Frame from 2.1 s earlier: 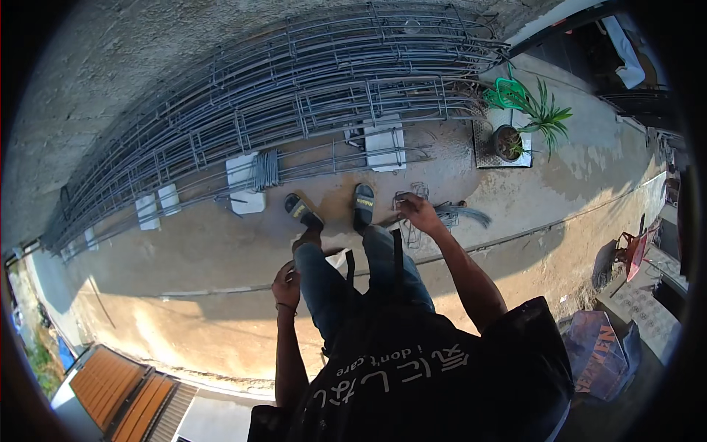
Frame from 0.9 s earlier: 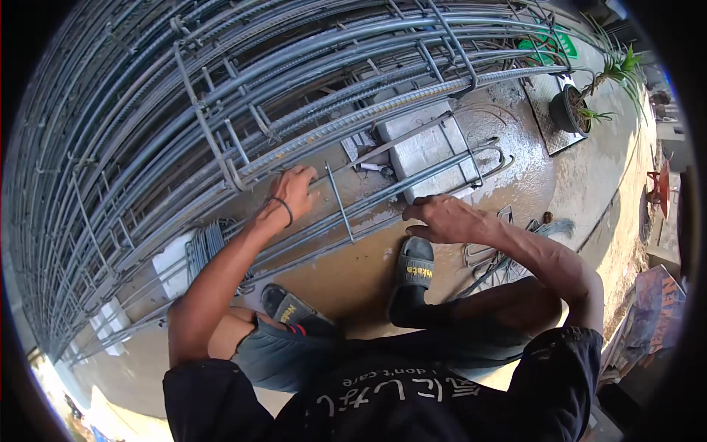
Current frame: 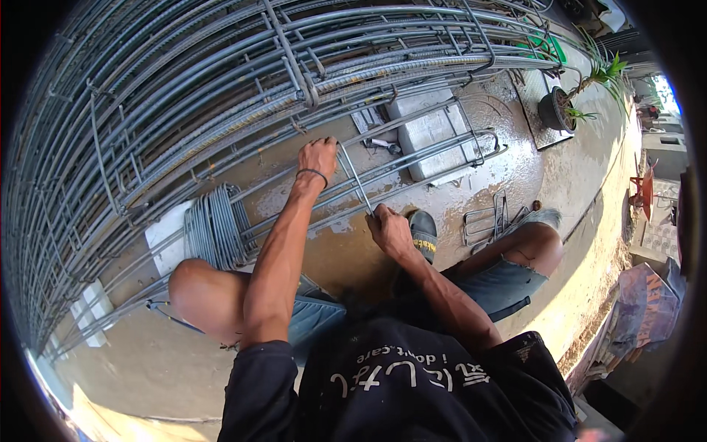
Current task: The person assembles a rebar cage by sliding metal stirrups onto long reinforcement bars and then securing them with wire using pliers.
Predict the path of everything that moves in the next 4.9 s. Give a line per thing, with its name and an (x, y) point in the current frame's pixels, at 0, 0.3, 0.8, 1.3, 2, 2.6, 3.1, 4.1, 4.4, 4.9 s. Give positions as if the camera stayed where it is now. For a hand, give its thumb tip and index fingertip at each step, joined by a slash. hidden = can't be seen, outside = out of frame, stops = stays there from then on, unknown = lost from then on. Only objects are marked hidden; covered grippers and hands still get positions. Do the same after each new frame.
long steel reinforcement bars: (331, 193) (305, 212) (309, 214) (299, 215) (287, 218) (287, 218) (287, 218) (289, 226) (296, 217) (296, 217)
bundle of metal stirrups: (215, 229) (215, 229) (215, 229) (215, 229) (215, 229) (229, 225) (230, 229) (224, 236) (220, 244) (215, 241)
rectangular metal stirrup: (356, 179) (358, 183) (344, 181) (350, 177) (338, 174) stops
left hand: (328, 155)/(329, 148) (348, 183)/(345, 175) (347, 219)/(342, 209) (348, 213)/(346, 200) (155, 302)/(171, 293) (223, 256)/(230, 245) (238, 260)/(242, 266) (218, 223)/(210, 230) (211, 232)/(210, 236) (206, 242)/(206, 244)
right hand: (371, 218)/(379, 218) (371, 221)/(379, 215) (371, 218)/(376, 214) (374, 213)/(380, 211) (230, 200)/(247, 176) (228, 209)/(249, 188) (248, 223)/(241, 178) (246, 241)/(259, 225) (222, 237)/(236, 227) (225, 237)/(240, 232)

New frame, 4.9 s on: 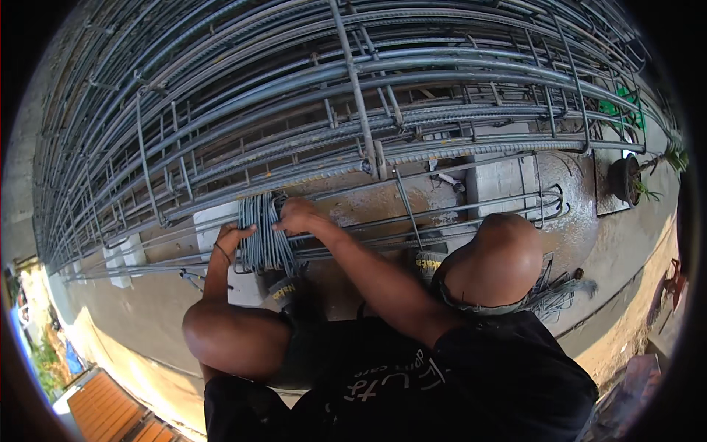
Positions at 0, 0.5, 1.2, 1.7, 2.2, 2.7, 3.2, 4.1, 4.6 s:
long steel reinforcement bars: (348, 234) (351, 230) (332, 241) (326, 240) (320, 257) (324, 260) (325, 260) stops
bundle of metal stirrups: (263, 232) (277, 230) (285, 228) (281, 232) (210, 245) (162, 256) stops
left hand: (254, 229)/(253, 230) (267, 226)/(269, 221) (272, 228)/(273, 226) (270, 220)/(270, 220) (216, 237)/(214, 238) (157, 240)/(155, 245) (219, 243)/(211, 240) (240, 240)/(231, 252) (276, 240)/(280, 240)
right hand: (273, 231)/(290, 228) (302, 217)/(307, 214) (308, 248)/(327, 230) (324, 264)/(337, 256) (319, 282)/(334, 276) (321, 281)/(335, 274) (324, 278)/(334, 272) stops

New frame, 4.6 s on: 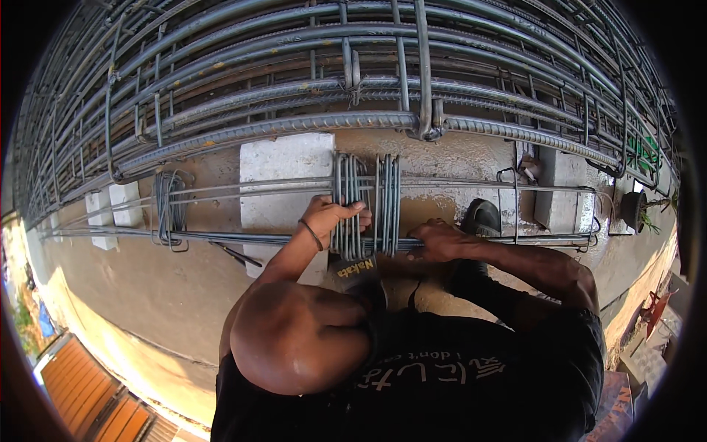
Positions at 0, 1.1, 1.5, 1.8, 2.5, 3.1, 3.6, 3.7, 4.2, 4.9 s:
long steel reinforcement bars: (407, 241) (411, 242) (404, 244) (405, 243) (380, 242) (376, 251) (374, 248) (376, 250) (381, 245) (429, 242)
bundle of metal stirrups: (169, 207) (172, 186) (174, 211) (174, 211) (174, 211) (174, 211) (176, 213) (179, 214) (185, 217) (185, 217)
rectangular metal stirrup: hidden hidden hidden hidden hidden (335, 210) (335, 210) (335, 210) (335, 210) (371, 207)
rectangular metal stirrup: hidden hidden hidden hidden hidden (329, 212) (329, 212) (329, 212) (329, 212) (364, 206)
left hand: (361, 205)/(362, 206) (190, 181)/(185, 185) (360, 181)/(365, 190) (374, 203)/(384, 207) (283, 205)/(286, 204) (278, 205)/(279, 218) (184, 211)/(183, 221) (182, 213)/(181, 223) (153, 187)/(151, 186) (369, 206)/(379, 209)
right hand: (415, 259)/(414, 244) (417, 257)/(419, 242) (412, 254)/(415, 241) (415, 256)/(416, 241) (415, 253)/(415, 240) (418, 262)/(420, 249) (424, 258)/(425, 246) (422, 262)/(424, 249) (412, 259)/(415, 245) (499, 210)/(513, 208)

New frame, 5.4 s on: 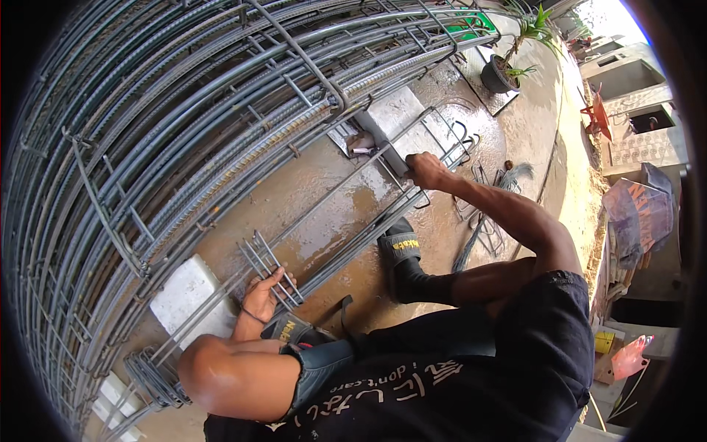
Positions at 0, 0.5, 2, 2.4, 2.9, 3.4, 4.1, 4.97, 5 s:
long steel reinforcement bars: (337, 260) (320, 271) (284, 304) (284, 307) (277, 313) (281, 309) (273, 320) (285, 310) (285, 309)
rectangular metal stirrup: (268, 274) (267, 273) (269, 275) (270, 279) (247, 297) stops
rectangular metal stirrup: (262, 277) (261, 279) (224, 315) (220, 313) (221, 313) (219, 314) (174, 359) (165, 362) (165, 362)
left hand: (280, 271)/(284, 267) (277, 268)/(280, 266) (229, 311)/(233, 304) (222, 312)/(228, 305) (218, 311)/(225, 306) (215, 311)/(224, 309) (160, 365)/(167, 367) (258, 295)/(260, 303) (258, 298)/(259, 305)
right hand: (405, 176)/(411, 171) (322, 245)/(327, 231) (272, 285)/(282, 277) (273, 291)/(282, 284) (254, 314)/(265, 301) (303, 312)/(313, 299) (302, 316)/(307, 297) (291, 304)/(277, 280) (289, 302)/(275, 278)

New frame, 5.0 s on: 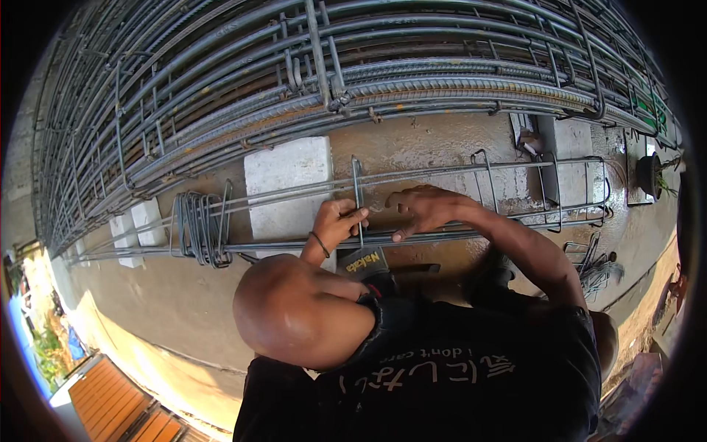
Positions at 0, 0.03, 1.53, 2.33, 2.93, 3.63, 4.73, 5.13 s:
long steel reinforcement bars: (376, 240) (376, 239) (450, 208) (450, 208) (473, 215) (465, 186) (452, 188) (443, 183)
rectangular metal stirrup: (486, 182) (486, 182) (553, 186) (558, 200) stops
rectangular metal stirrup: (358, 202) (358, 203) (494, 191) stops
left hand: (367, 211)/(361, 220) (364, 213)/(359, 221) (391, 232)/(385, 238) (343, 196)/(339, 174) (578, 214)/(591, 177) (576, 178)/(595, 158) (591, 179)/(579, 180) (583, 179)/(570, 166)
right hand: (397, 240)/(394, 209) (397, 237)/(394, 206) (536, 228)/(541, 218) (581, 229)/(580, 225) (599, 214)/(596, 208) (600, 186)/(596, 174) (597, 186)/(597, 177) (592, 183)/(592, 173)

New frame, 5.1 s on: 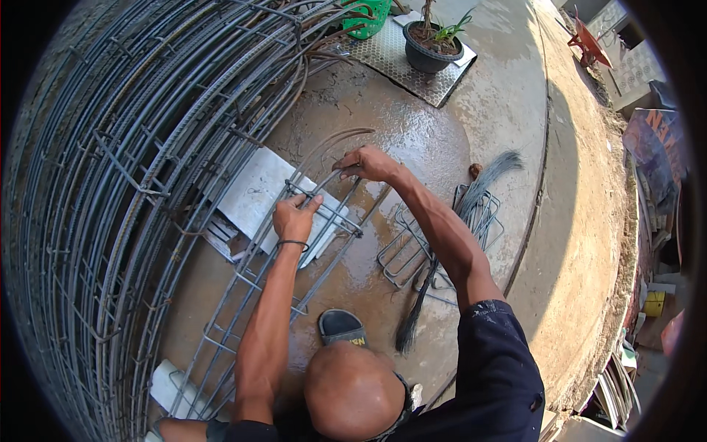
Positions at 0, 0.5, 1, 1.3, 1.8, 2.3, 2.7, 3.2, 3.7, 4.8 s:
left hand: (322, 199)/(307, 201) (329, 207)/(318, 211) (339, 214)/(315, 209) (335, 210)/(317, 204) (325, 198)/(314, 202) (310, 194)/(301, 188) (305, 197)/(302, 195) (303, 199)/(299, 196) (301, 197)/(298, 194) (316, 198)/(307, 196)
right hand: (346, 180)/(339, 170) (358, 180)/(353, 177) (357, 181)/(351, 170) (390, 176)/(382, 159) (383, 164)/(380, 158) (376, 149)/(376, 143) (377, 125)/(377, 125) (388, 151)/(387, 146) (380, 182)/(387, 182) (376, 161)/(373, 160)

